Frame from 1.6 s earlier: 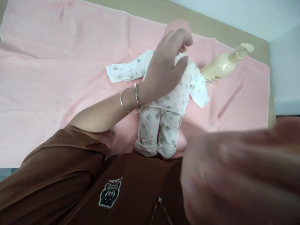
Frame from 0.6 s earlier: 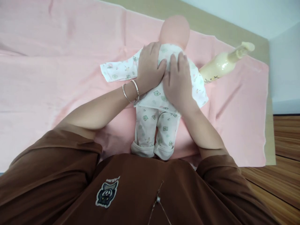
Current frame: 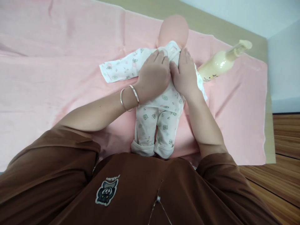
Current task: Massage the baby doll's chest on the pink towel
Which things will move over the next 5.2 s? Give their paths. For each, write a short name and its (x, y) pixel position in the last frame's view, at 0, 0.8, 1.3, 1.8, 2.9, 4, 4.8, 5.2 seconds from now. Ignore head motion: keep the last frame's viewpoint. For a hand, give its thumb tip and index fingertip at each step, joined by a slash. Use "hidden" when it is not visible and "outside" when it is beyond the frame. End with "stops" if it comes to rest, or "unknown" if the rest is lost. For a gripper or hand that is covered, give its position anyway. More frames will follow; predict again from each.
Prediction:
left hand: (167, 69)/(172, 63) (166, 67)/(167, 69) (166, 58)/(168, 59) (166, 58)/(166, 55) (167, 65)/(169, 66) (167, 56)/(165, 59) (167, 59)/(168, 61) (164, 56)/(163, 58)
right hand: (173, 62)/(181, 49) (174, 60)/(174, 61) (172, 65)/(172, 70) (172, 62)/(173, 62) (173, 62)/(173, 65) (172, 63)/(171, 70) (173, 58)/(172, 58) (172, 63)/(171, 65)

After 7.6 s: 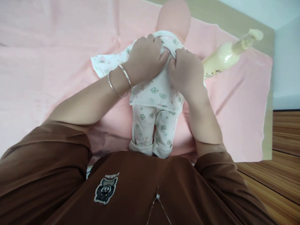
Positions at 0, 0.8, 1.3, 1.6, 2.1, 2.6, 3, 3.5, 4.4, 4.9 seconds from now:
left hand: (165, 51)/(162, 51) (167, 55)/(167, 54) (166, 52)/(165, 54) (163, 48)/(159, 52) (165, 58)/(170, 56) (168, 53)/(166, 48) (166, 54)/(167, 48) (166, 51)/(163, 52) (166, 51)/(162, 52) (162, 52)/(160, 49)
right hand: (175, 57)/(172, 64) (176, 52)/(173, 59) (175, 51)/(175, 55) (172, 59)/(170, 60) (178, 50)/(177, 51) (175, 51)/(174, 51) (174, 51)/(175, 53) (174, 54)/(172, 55) (173, 54)/(175, 52) (173, 53)/(175, 57)

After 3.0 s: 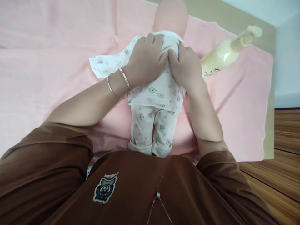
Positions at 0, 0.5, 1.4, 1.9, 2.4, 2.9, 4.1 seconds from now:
left hand: (164, 53)/(165, 47) (164, 50)/(161, 52) (163, 50)/(160, 51) (160, 51)/(158, 48) (162, 51)/(159, 49) (162, 50)/(158, 45) (155, 44)/(164, 39)
right hand: (172, 50)/(173, 52) (172, 53)/(170, 54) (171, 53)/(173, 51) (170, 52)/(173, 56) (170, 51)/(174, 54) (170, 53)/(172, 53) (169, 61)/(165, 35)

